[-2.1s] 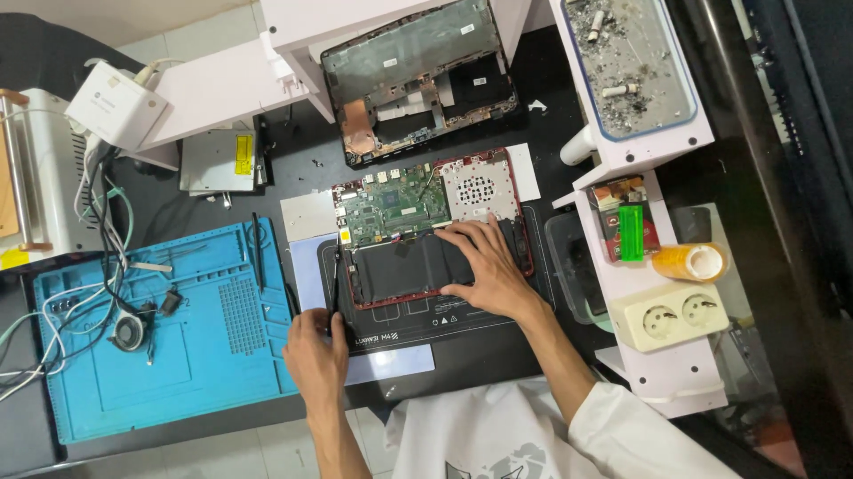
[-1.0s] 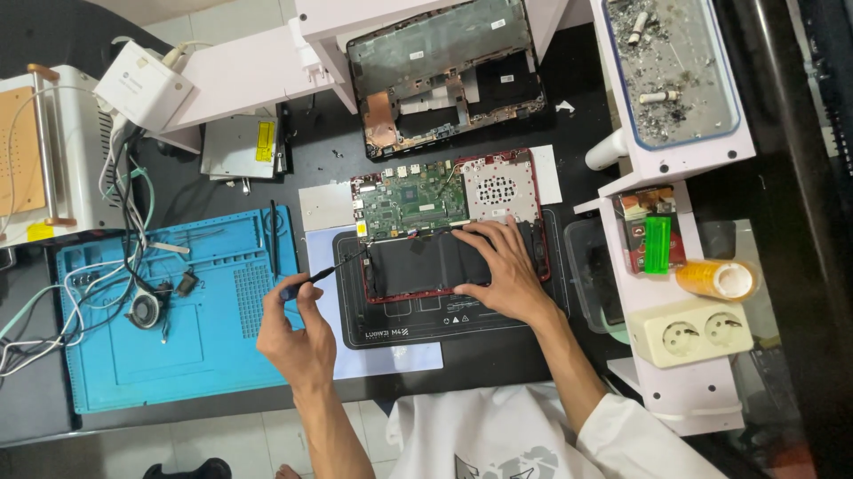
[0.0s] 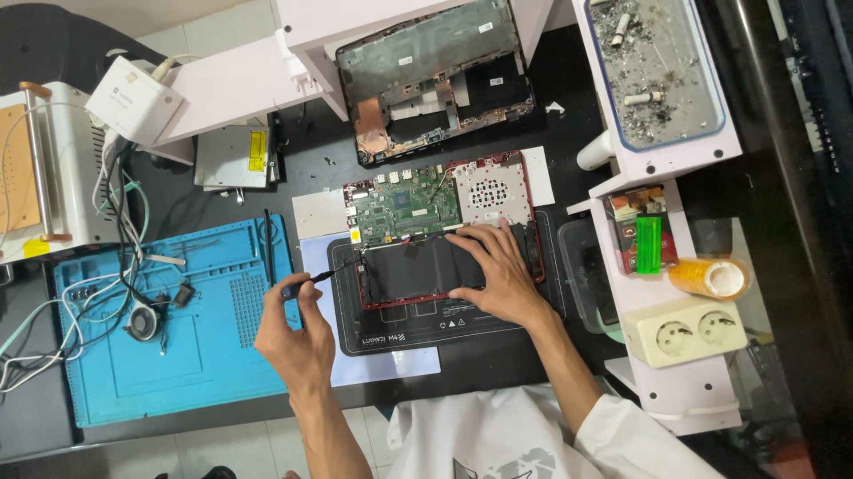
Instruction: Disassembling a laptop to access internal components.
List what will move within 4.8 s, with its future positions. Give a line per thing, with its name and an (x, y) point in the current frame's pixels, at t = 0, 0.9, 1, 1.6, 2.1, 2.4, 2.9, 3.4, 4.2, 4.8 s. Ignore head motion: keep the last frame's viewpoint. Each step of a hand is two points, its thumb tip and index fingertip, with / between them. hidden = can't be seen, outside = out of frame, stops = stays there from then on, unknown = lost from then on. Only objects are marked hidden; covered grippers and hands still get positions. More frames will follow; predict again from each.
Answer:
black-handled screwdriver: (324, 275) (327, 261) (329, 260) (327, 258) (324, 251) (333, 248) stops
left hand: (305, 282)/(302, 279) (317, 257)/(301, 267) (320, 254)/(299, 270) (325, 252)/(295, 277) (318, 246)/(292, 264) (329, 249)/(317, 243) (329, 254)/(320, 243) stops

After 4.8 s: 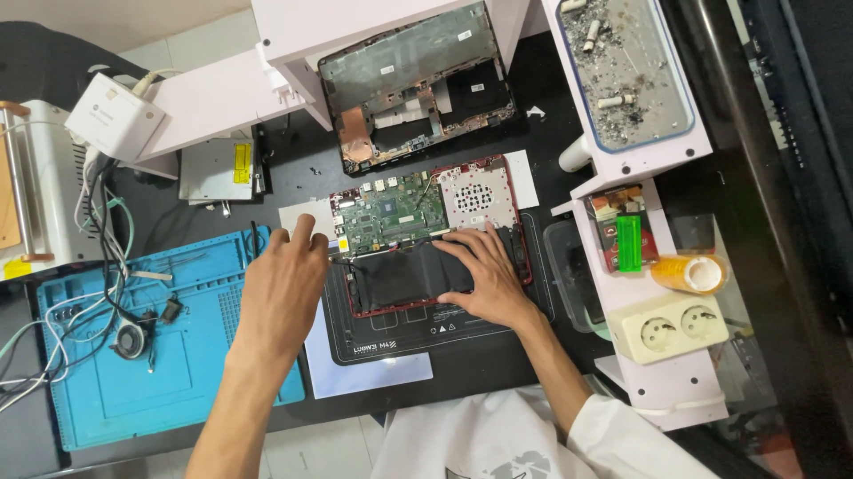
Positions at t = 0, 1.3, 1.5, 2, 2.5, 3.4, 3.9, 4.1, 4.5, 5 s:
black-handled screwdriver: (329, 259) (328, 263) (329, 263) (324, 270) (324, 270) (320, 274) (356, 277) (391, 278) (412, 273) (458, 265)
left hand: (319, 265)/(310, 254) (302, 278)/(305, 260) (324, 271)/(308, 262) (314, 279)/(306, 268) (308, 281)/(309, 265) (308, 283)/(302, 268) (340, 282)/(328, 278) (373, 285)/(362, 278) (397, 276)/(385, 270) (448, 269)/(431, 265)
right hand: (442, 302)/(436, 241) (442, 302)/(436, 243) (441, 302)/(436, 242) (442, 302)/(436, 243) (442, 301)/(436, 254) (442, 302)/(439, 260) (443, 292)/(444, 254) (453, 283)/(452, 264) (479, 274)/(478, 268) (481, 278)/(475, 261)

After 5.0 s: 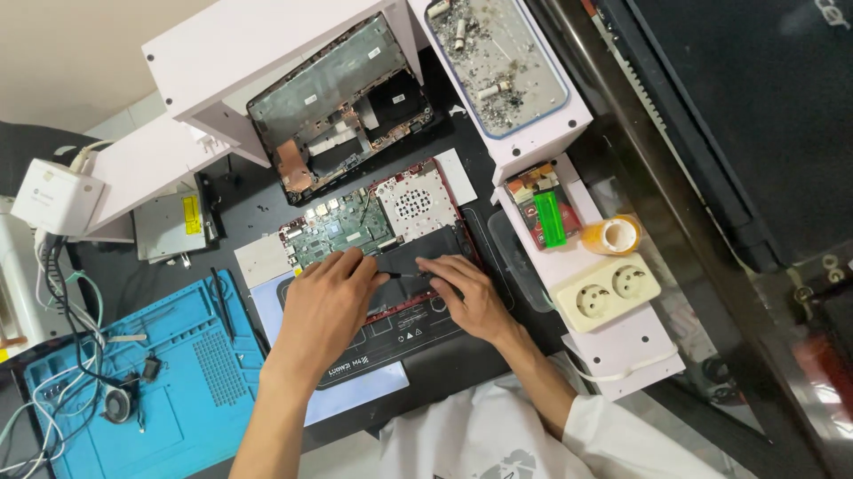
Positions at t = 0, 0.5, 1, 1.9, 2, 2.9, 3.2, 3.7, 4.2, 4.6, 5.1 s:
black-handled screwdriver: (392, 274) (416, 231) (426, 226) hidden hidden (471, 238) (467, 243) (465, 237) (460, 236) stops
left hand: (383, 279)/(366, 279) (404, 239)/(395, 235) (408, 236)/(406, 229) (431, 232)/(432, 224) (427, 228)/(428, 222) (450, 225)/(451, 214) (440, 223)/(439, 216) (434, 227)/(436, 217) (431, 228)/(434, 212) (432, 229)/(431, 215) (419, 238)/(421, 224)
right hand: (433, 281)/(424, 265) (446, 287)/(447, 272) (445, 288)/(447, 273) (444, 288)/(446, 274) (445, 288)/(447, 274) (469, 267)/(473, 250) (465, 253)/(470, 243) stops

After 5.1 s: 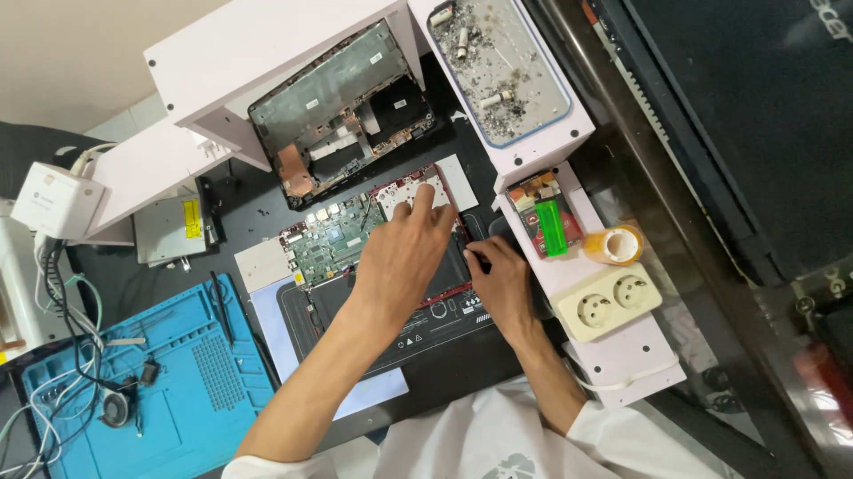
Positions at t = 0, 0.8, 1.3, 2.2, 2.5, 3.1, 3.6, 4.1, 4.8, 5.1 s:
black-handled screwdriver: (456, 237) (397, 251) (369, 280) (363, 331) (358, 338) (272, 338) stops
flat black laptop battery: (392, 278) (392, 278) (392, 278) (392, 278) (392, 278) (396, 293) (388, 309) (397, 329) (407, 359) (409, 356)
left hand: (420, 239)/(422, 225) (383, 253)/(370, 249) (348, 282)/(338, 287) (358, 323)/(356, 326) (350, 335)/(350, 340) (279, 363)/(278, 366) (289, 360)/(280, 364) (331, 370)/(328, 347) (344, 395)/(338, 388) (335, 391)/(332, 389)
right hand: (468, 253)/(470, 245) (464, 249)/(467, 242) (454, 262)/(455, 252) (421, 303)/(420, 298) (422, 302)/(416, 276) (433, 317)/(411, 255) (426, 308)/(415, 279) (453, 324)/(442, 322) (470, 329)/(471, 312) (474, 316)/(474, 311)

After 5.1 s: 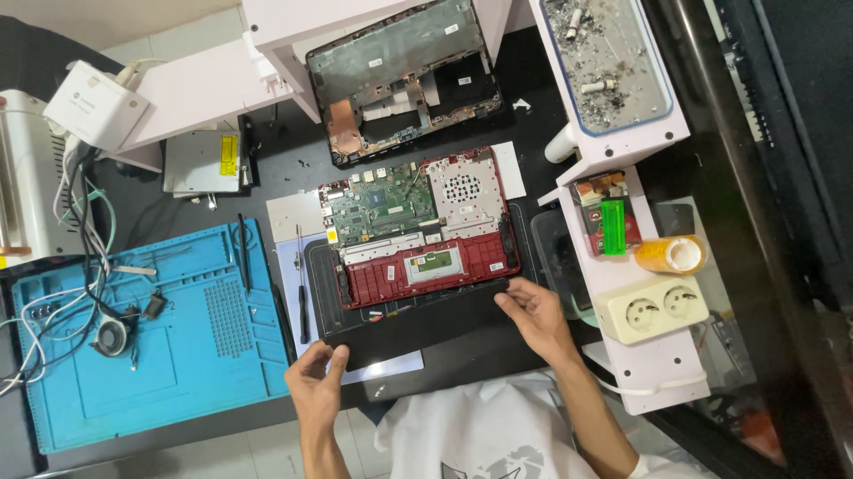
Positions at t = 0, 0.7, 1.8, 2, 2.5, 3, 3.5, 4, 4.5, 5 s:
black-handled screwdriver: (301, 285) (301, 285) (301, 285) (301, 285) (301, 285) (308, 276) (301, 286) (336, 282) (371, 289) (376, 283)
flat black laptop battery: (424, 327) (396, 213) (397, 90) (401, 90) stops
left hand: (346, 349)/(342, 347) (320, 245)/(310, 235) (329, 143)/(324, 124) (311, 193)/(310, 180) (308, 287)/(300, 291) (312, 293)/(304, 301) (307, 306)/(298, 310) (328, 298)/(318, 292) (365, 297)/(358, 292) (368, 292)/(362, 285)
right hand: (498, 298)/(497, 294) (480, 216)/(484, 189) (465, 98)/(473, 65) (464, 99)/(472, 67) (452, 176)/(444, 166) (448, 290)/(451, 265) (446, 295)/(445, 269) stops

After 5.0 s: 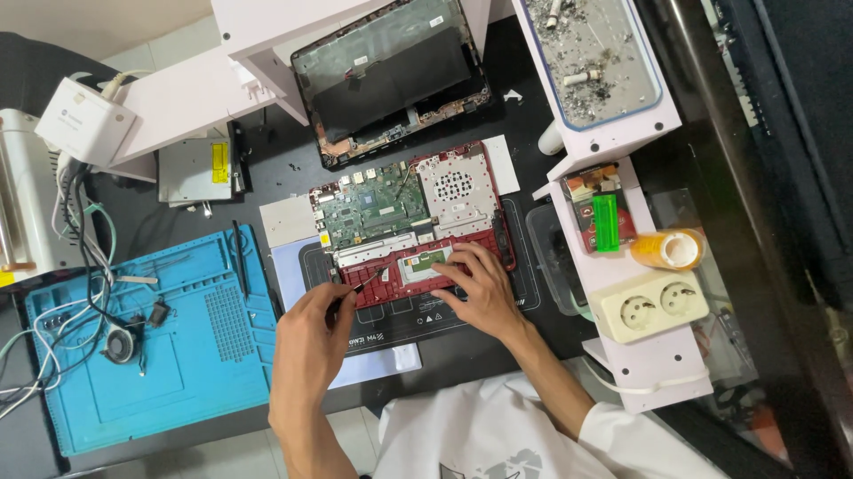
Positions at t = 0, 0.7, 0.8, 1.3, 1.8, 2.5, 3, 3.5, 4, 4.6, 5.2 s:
black-handled screwdriver: (356, 289) (375, 267) (379, 263) (387, 252) hidden hidden hidden hidden hidden (371, 262) (344, 305)
left hand: (352, 297)/(346, 290) (361, 283)/(364, 273) (364, 276)/(366, 268) (366, 265)/(368, 246) (361, 269)/(370, 244) (356, 271)/(365, 246) (355, 269)/(362, 242) (351, 277)/(367, 237) (360, 269)/(364, 245) (356, 277)/(357, 259) (335, 308)/(331, 311)
right hand: (436, 295)/(435, 268) (436, 293)/(435, 265) (436, 292)/(435, 265) (435, 292)/(435, 265) (434, 291)/(435, 264) (434, 291)/(434, 263) (434, 291)/(433, 263) (435, 291)/(435, 263) (435, 291)/(435, 264) (435, 291)/(434, 263) (436, 267)/(436, 260)

